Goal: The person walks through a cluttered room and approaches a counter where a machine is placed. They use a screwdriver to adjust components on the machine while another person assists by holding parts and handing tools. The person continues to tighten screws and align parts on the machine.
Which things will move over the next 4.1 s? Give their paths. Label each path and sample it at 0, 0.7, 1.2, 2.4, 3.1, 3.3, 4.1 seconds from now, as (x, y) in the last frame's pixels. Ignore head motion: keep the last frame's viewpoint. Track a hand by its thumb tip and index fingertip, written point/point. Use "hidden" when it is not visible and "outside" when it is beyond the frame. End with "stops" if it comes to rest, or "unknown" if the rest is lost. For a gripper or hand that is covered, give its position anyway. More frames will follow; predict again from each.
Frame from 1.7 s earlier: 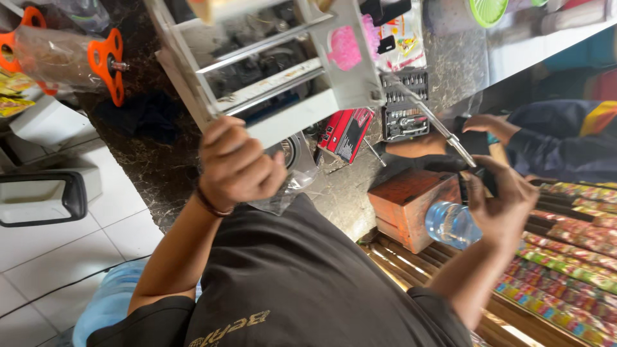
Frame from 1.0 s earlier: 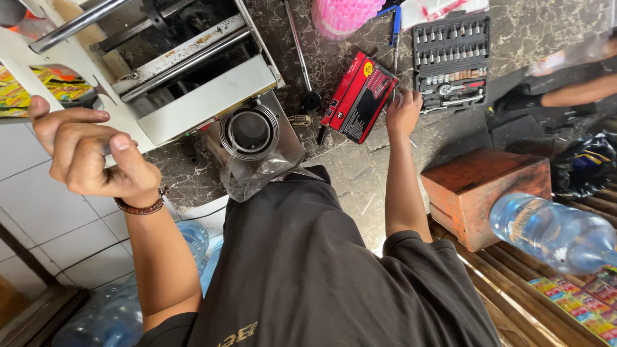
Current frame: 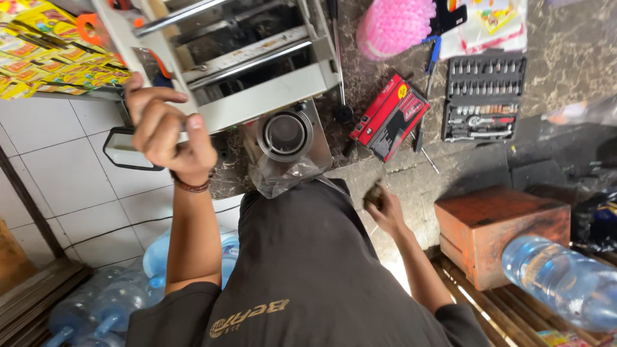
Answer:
long screwdriver with translucent handle: (373, 195) (91, 122) (87, 53) (172, 3) (342, 9) (356, 24) outside
left hand: (197, 113)/(191, 124) (242, 103)/(228, 118) (252, 114)/(232, 127) (256, 125)/(239, 133) (250, 152)/(238, 152) (251, 160)/(238, 162) (255, 146)/(242, 147)
right hand: (367, 201)/(371, 190) (365, 110)/(363, 82) (351, 83)/(352, 56) (350, 54)/(333, 31) (404, 53)/(407, 11) (395, 67)/(390, 20) (419, 21)/outside

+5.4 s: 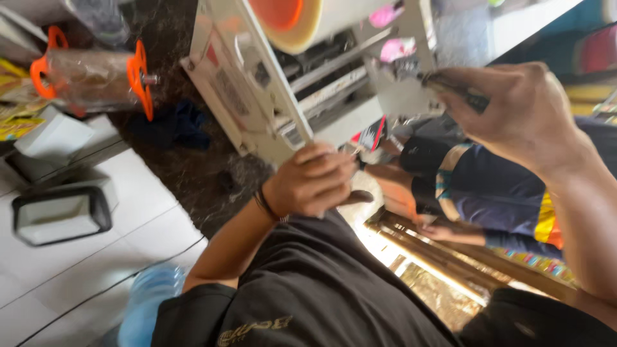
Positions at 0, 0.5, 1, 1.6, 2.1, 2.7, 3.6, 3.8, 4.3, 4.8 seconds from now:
long screwdriver with translucent handle: (429, 81) (412, 172) (379, 216) (351, 186) (362, 142) (372, 140) (373, 108) (375, 107) (379, 111) (380, 90)
small black part: (227, 181) (218, 180) (249, 174) hidden hidden hidden hidden hidden hidden hidden
left hand: (353, 199)/(334, 190) (236, 190)/(220, 172) (262, 176)/(254, 166) (272, 151)/(229, 149) (230, 95)/(217, 64) (252, 118)/(234, 84) (262, 131)/(240, 101) (263, 133)/(238, 100) (265, 135)/(245, 105) (268, 137)/(248, 106)
right hand: (446, 103)/(447, 84) (406, 189)/(407, 180) (377, 233)/(379, 222) (347, 204)/(348, 195) (355, 167)/(364, 149) (375, 164)/(387, 146) (377, 125)/(381, 108) (378, 124)/(383, 105) (380, 127)/(383, 109) (393, 110)/(384, 93)

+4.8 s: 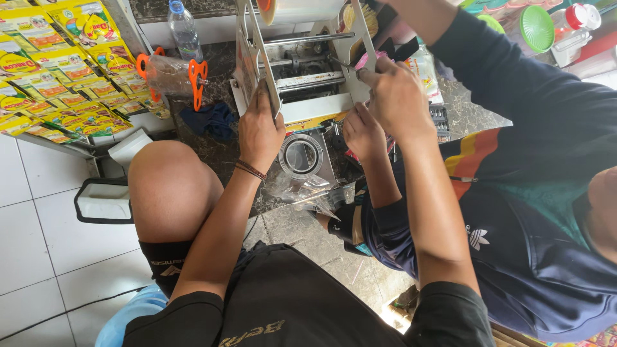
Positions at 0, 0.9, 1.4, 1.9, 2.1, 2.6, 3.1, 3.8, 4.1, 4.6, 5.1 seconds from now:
long screwdriver with translucent handle: (361, 73) (362, 100) (347, 124) (343, 132) (348, 142) (359, 142) (362, 152) (368, 150) (372, 151) (372, 146) (375, 143)
left hand: (275, 112)/(262, 80) (277, 155)/(264, 127) (262, 176)/(239, 148) (336, 133)/(338, 141) (342, 140)/(343, 147) (367, 110)/(330, 92) (360, 115)/(333, 94) (360, 134)/(344, 119) (362, 141)/(351, 129) (363, 120)/(340, 103) (371, 139)/(354, 137)
right hand: (373, 91)/(364, 75) (372, 92)/(376, 85) (353, 133)/(360, 126) (342, 142)/(352, 146) (358, 151)/(351, 156) (374, 161)/(359, 160) (376, 173)/(361, 179) (380, 176)/(371, 185) (381, 178)/(374, 186) (382, 171)/(376, 180) (382, 170)/(377, 178)

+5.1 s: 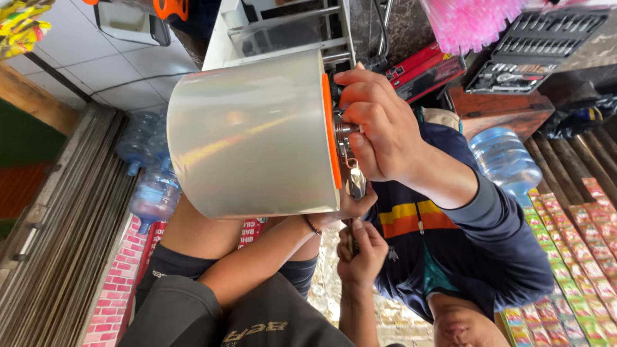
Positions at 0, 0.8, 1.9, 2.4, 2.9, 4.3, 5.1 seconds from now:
long screwdriver with translucent handle: (351, 229) (318, 236) (322, 144) (271, 84) (280, 51) hidden hidden
black-handled socket driver: hidden hidden hidden hidden (459, 105) (392, 140) (404, 180)
left hand: (370, 187)/(356, 174) (294, 203)/(288, 198) (297, 190)/(281, 186) (247, 153)/(240, 146) (223, 111)/(218, 103) (344, 174)/(345, 169) (381, 165)/(383, 158)
right hand: (359, 222)/(351, 226) (318, 251)/(319, 237) (319, 159)/(321, 148) (277, 108)/(268, 98) (346, 127)/(351, 124) (387, 125)/(383, 119) (394, 169)/(396, 165)

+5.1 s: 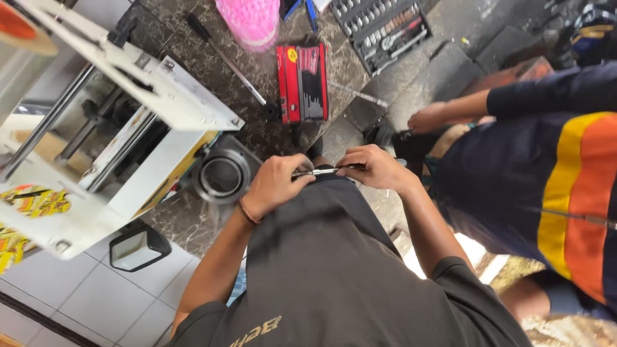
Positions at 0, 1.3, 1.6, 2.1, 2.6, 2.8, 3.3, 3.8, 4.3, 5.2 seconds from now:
black-handled socket driver: (349, 169) (342, 79) (348, 74) (320, 45) stops
chrome socket extension bar: (310, 173) (307, 94) (283, 118) (285, 110) (290, 115) (289, 114) (292, 93) (283, 93) (298, 131) (306, 127)
small chrome bit socket: (295, 174) (323, 100) (345, 91) (367, 11) (358, 22) (346, 19) hidden hidden hidden hidden
small chrome bit socket: hidden hidden hidden hidden hidden hidden (335, 34) (293, 83) (302, 125) (328, 115)
left hand: (313, 177)/(310, 169) (311, 104)/(312, 88) (289, 119)/(285, 118) (289, 110)/(289, 105) (294, 115)/(292, 110) (292, 115)/(291, 110) (295, 95)/(295, 86) (289, 98)/(282, 84) (304, 132)/(302, 121) (302, 130)/(297, 128)
right hand: (340, 175)/(337, 169) (329, 102)/(327, 94) (340, 96)/(339, 94) (367, 11)/(362, 8) (358, 20)/(355, 19) (345, 17)/(346, 15) (342, 23)/(339, 26) (298, 78)/(292, 71) (310, 121)/(303, 116) (333, 114)/(330, 108)

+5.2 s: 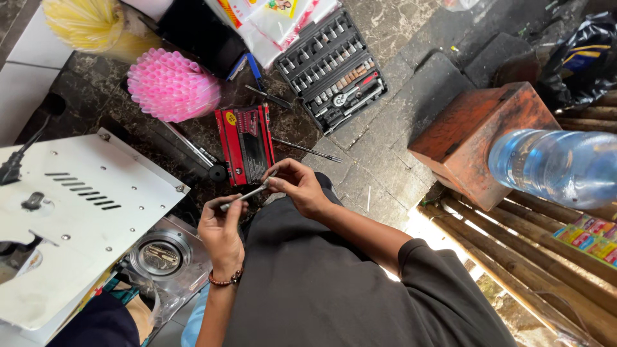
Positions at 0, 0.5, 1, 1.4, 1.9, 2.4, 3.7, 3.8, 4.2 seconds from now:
chrome socket extension bar: (243, 198) (239, 203) (203, 211) (169, 186) (107, 120) (71, 114) (69, 126) (68, 126) (63, 122)
small chrome bit socket: (267, 183) (243, 194) (210, 195) hidden hidden hidden hidden hidden hidden
left hand: (238, 202)/(234, 199) (244, 206)/(244, 200) (201, 227)/(203, 221) (52, 279)/(43, 274) (115, 276)/(100, 265) (127, 290)/(115, 280) (78, 232)/(27, 239) (75, 230)/(22, 239) (69, 225)/(11, 239)
right hand: (272, 182)/(270, 174) (249, 193)/(244, 187) (210, 195)/(203, 193) (156, 176)/(148, 172) (95, 130)/(115, 137) (58, 126)/(77, 131) (54, 141)/(64, 135) (52, 140)/(65, 136) (53, 135)/(67, 139)

